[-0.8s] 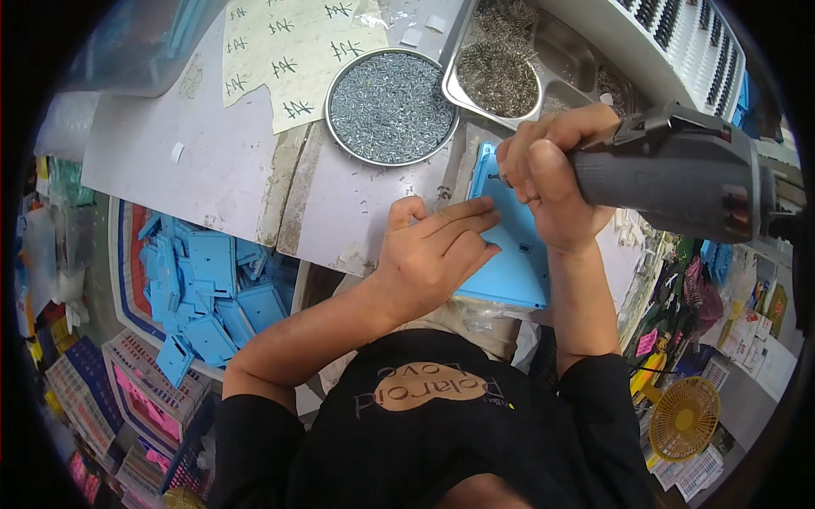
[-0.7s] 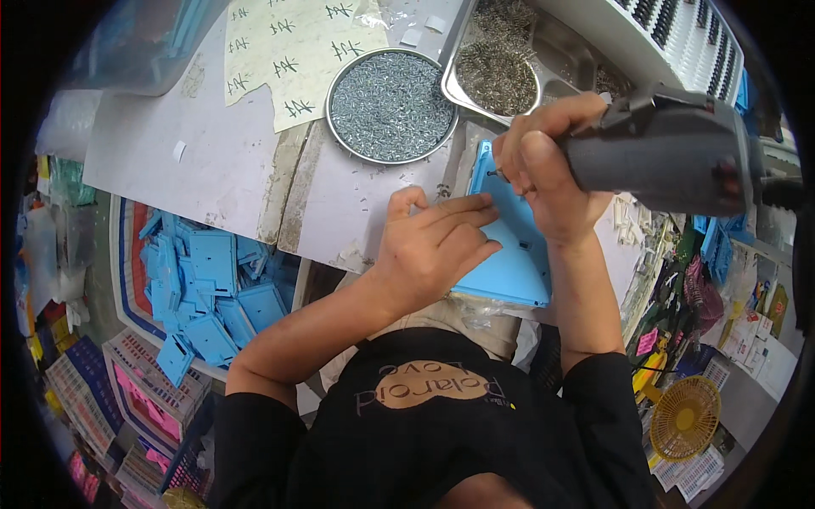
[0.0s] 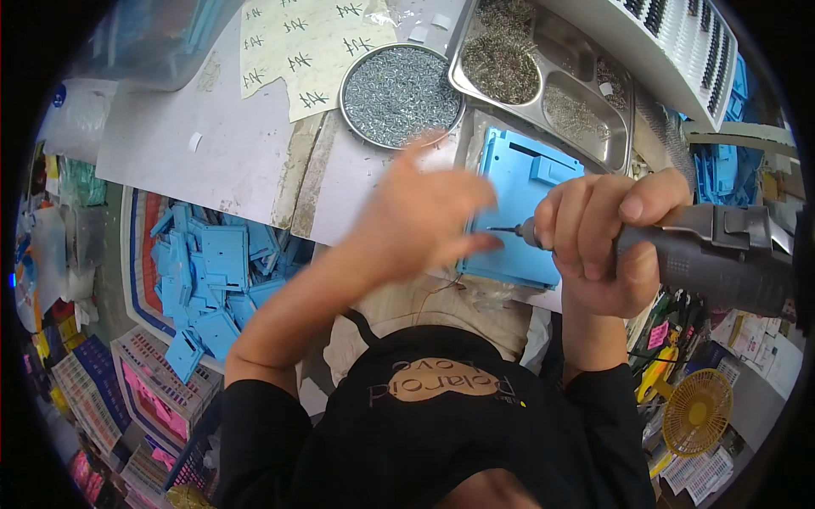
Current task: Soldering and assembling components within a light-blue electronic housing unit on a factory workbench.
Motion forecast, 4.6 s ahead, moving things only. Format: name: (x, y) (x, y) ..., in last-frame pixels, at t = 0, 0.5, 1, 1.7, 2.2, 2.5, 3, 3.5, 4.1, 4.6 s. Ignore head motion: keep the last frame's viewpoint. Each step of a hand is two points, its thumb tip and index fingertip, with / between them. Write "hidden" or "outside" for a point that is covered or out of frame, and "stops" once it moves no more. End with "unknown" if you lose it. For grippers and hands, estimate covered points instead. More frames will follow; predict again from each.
gray electric screwdriver: (675, 256) (636, 262) (606, 267) (651, 324) (606, 338) (706, 266) (699, 290) (740, 321) (736, 232) (731, 248)
light-blue plastic housing: (522, 209) (522, 209) (522, 209) (522, 209) (527, 211) (528, 212) (528, 211) (553, 216) hidden hidden
left hand: (474, 203)/(465, 183) (392, 102)/(384, 99) (402, 120)/(391, 121) (464, 270)/(484, 244) (459, 258)/(494, 235) (510, 244)/(538, 220) (506, 242)/(535, 218) (505, 200)/(508, 168) (88, 206)/(73, 222) unknown
right hand: (643, 264)/(619, 195) (536, 257)/(551, 204) (460, 251)/(496, 223) (583, 341)/(592, 272) (509, 321)/(529, 284) (667, 230)/(680, 208) (651, 252)/(657, 237) (740, 311)/(747, 282) (714, 208)/(713, 189) (710, 228)/(715, 206)

